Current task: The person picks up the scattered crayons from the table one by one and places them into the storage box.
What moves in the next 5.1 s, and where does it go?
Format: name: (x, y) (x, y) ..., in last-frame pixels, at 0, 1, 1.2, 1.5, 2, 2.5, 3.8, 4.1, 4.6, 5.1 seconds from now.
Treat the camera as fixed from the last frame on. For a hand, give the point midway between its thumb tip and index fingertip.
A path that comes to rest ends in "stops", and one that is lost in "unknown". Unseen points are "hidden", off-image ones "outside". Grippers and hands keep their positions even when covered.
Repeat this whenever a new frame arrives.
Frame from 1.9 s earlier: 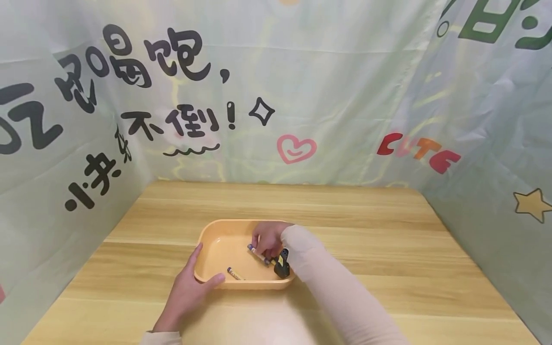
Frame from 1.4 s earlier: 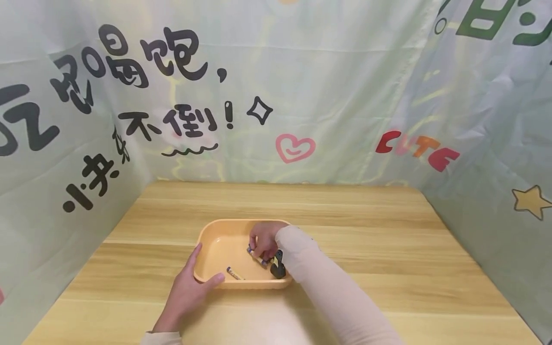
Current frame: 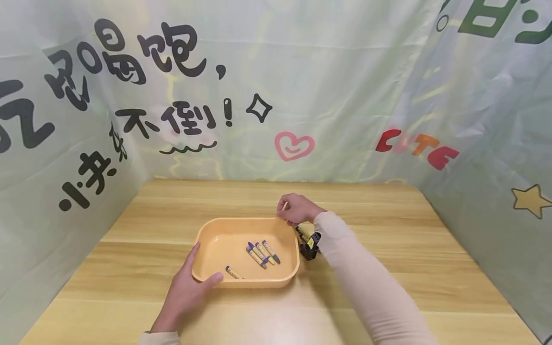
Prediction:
light blue crayon with yellow wrapper: (304, 235) (304, 235) (306, 235) (306, 235) (305, 234) (306, 230) (297, 217) (292, 218) (279, 224) (268, 234)
right hand: (282, 215) (312, 233) (310, 235) (311, 236) (309, 234) (311, 229) (298, 215) (293, 215) (280, 222) (270, 232)

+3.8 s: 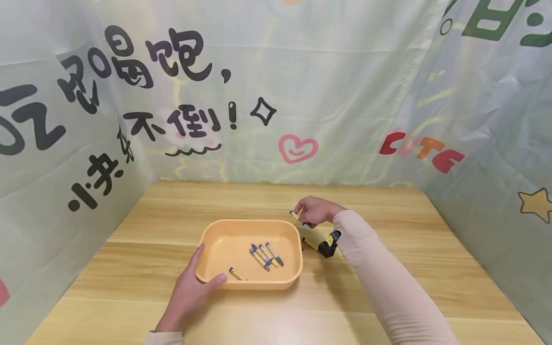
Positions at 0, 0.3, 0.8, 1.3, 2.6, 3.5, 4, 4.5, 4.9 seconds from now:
light blue crayon with yellow wrapper: (300, 219) (295, 220) (282, 226) (271, 235) (258, 257) (241, 271) stops
right hand: (301, 218) (296, 217) (283, 224) (273, 234) (260, 256) (259, 243) (287, 221) (313, 232) (317, 244)

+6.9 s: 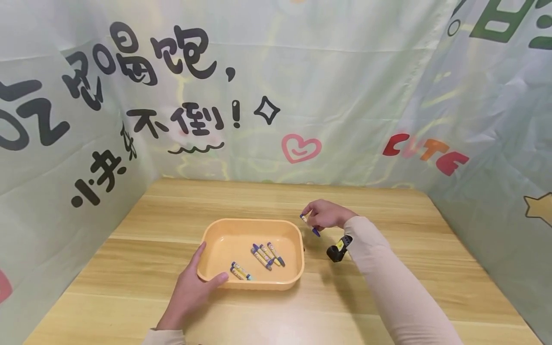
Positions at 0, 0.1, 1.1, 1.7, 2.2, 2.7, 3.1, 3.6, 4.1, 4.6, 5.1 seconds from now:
dark blue crayon with yellow wrapper: (310, 226) (309, 225) (281, 233) (266, 249) (258, 257) (253, 263) stops
dark-tipped crayon with yellow wrapper: hidden hidden hidden hidden hidden hidden hidden (303, 248) (302, 244) (306, 231) (307, 219)
right hand: (310, 221) (308, 220) (281, 230) (267, 245) (260, 256) (256, 252) (271, 230) (298, 222) (308, 239) (313, 233) (309, 217)

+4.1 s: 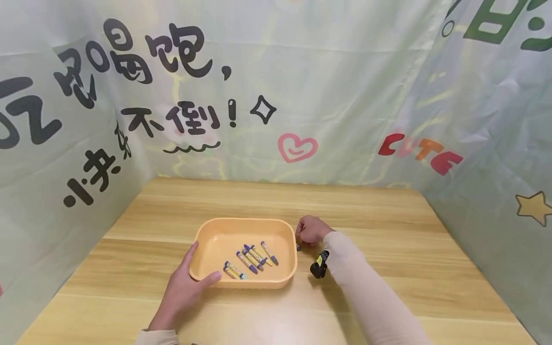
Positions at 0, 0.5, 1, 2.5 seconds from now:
dark-tipped crayon with yellow wrapper: (298, 243) (302, 230) (303, 218) (271, 244)
right hand: (304, 238) (309, 233) (306, 217) (272, 242)

